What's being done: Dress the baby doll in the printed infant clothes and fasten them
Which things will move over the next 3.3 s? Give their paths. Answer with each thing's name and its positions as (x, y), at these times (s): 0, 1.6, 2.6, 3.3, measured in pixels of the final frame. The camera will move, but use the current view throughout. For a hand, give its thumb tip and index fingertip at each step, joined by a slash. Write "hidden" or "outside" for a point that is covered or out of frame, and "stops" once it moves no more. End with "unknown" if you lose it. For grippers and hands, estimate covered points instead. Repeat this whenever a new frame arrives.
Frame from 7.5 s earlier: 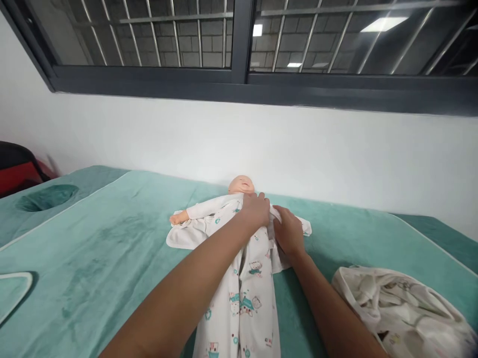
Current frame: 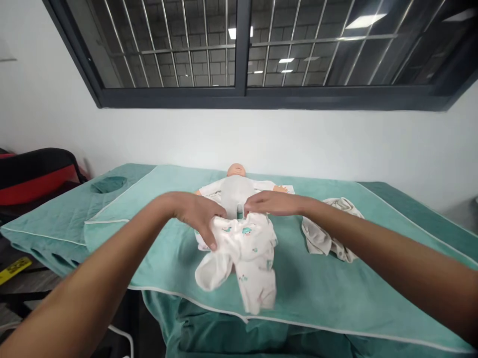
baby doll: (236, 191) (242, 195) hidden (180, 182)
white baby pants with teal print: (243, 254) (220, 245) (220, 245) (236, 235)
white baby top: (276, 193) (276, 193) (276, 193) (249, 209)
right hand: (248, 209)/(250, 217) (238, 171)/(235, 174) (207, 165)/(210, 169) (239, 204)/(241, 204)

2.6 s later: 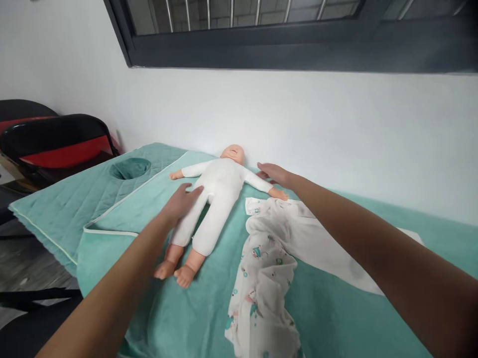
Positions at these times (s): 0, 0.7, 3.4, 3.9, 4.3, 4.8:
white baby pants with teal print: (261, 293) (312, 329) (71, 345) stops
white baby top: (321, 244) (369, 307) hidden hidden hidden hidden
right hand: (258, 166)/(258, 172) outside unknown

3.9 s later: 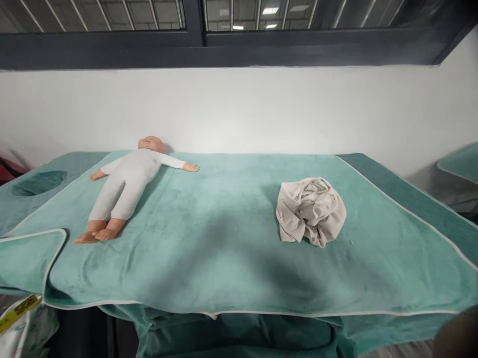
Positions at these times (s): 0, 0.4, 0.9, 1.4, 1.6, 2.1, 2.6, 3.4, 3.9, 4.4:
cream printed baby wrap shirt: (300, 212) (300, 212) (302, 202) (268, 238) (261, 233) (201, 213) (201, 211) (127, 250) hidden hidden
cream baby pants with olive print: (320, 212) (320, 212) (320, 212) (308, 215) (305, 212) (280, 194) (353, 220) stops

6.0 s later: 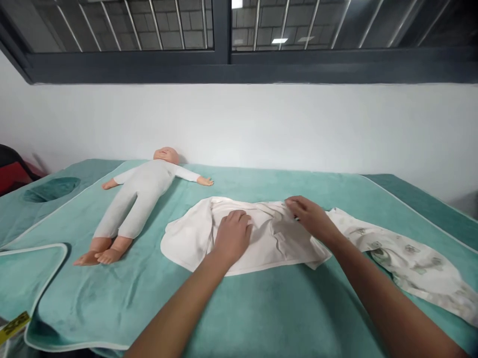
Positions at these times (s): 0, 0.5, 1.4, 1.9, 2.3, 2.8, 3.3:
left hand: (246, 223)/(247, 218) (251, 223)/(250, 210) (249, 216)/(248, 210) (248, 215)/(247, 202) (257, 213)/(266, 201) (262, 205)/(265, 197) (267, 203)/(265, 193)
right hand: (291, 203)/(287, 205) (304, 238)/(307, 248) (311, 197)/(310, 193) (316, 195)/(319, 196) unknown

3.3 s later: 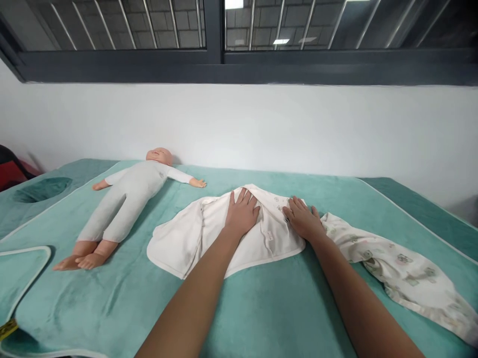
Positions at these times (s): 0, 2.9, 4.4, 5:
left hand: (258, 207)/(257, 196) (207, 271)/(212, 266) (234, 276)/(238, 250) (206, 281)/(213, 278)
right hand: (286, 208)/(287, 201) (216, 212)/(210, 206) (276, 258)/(272, 255) (294, 271)/(286, 274)

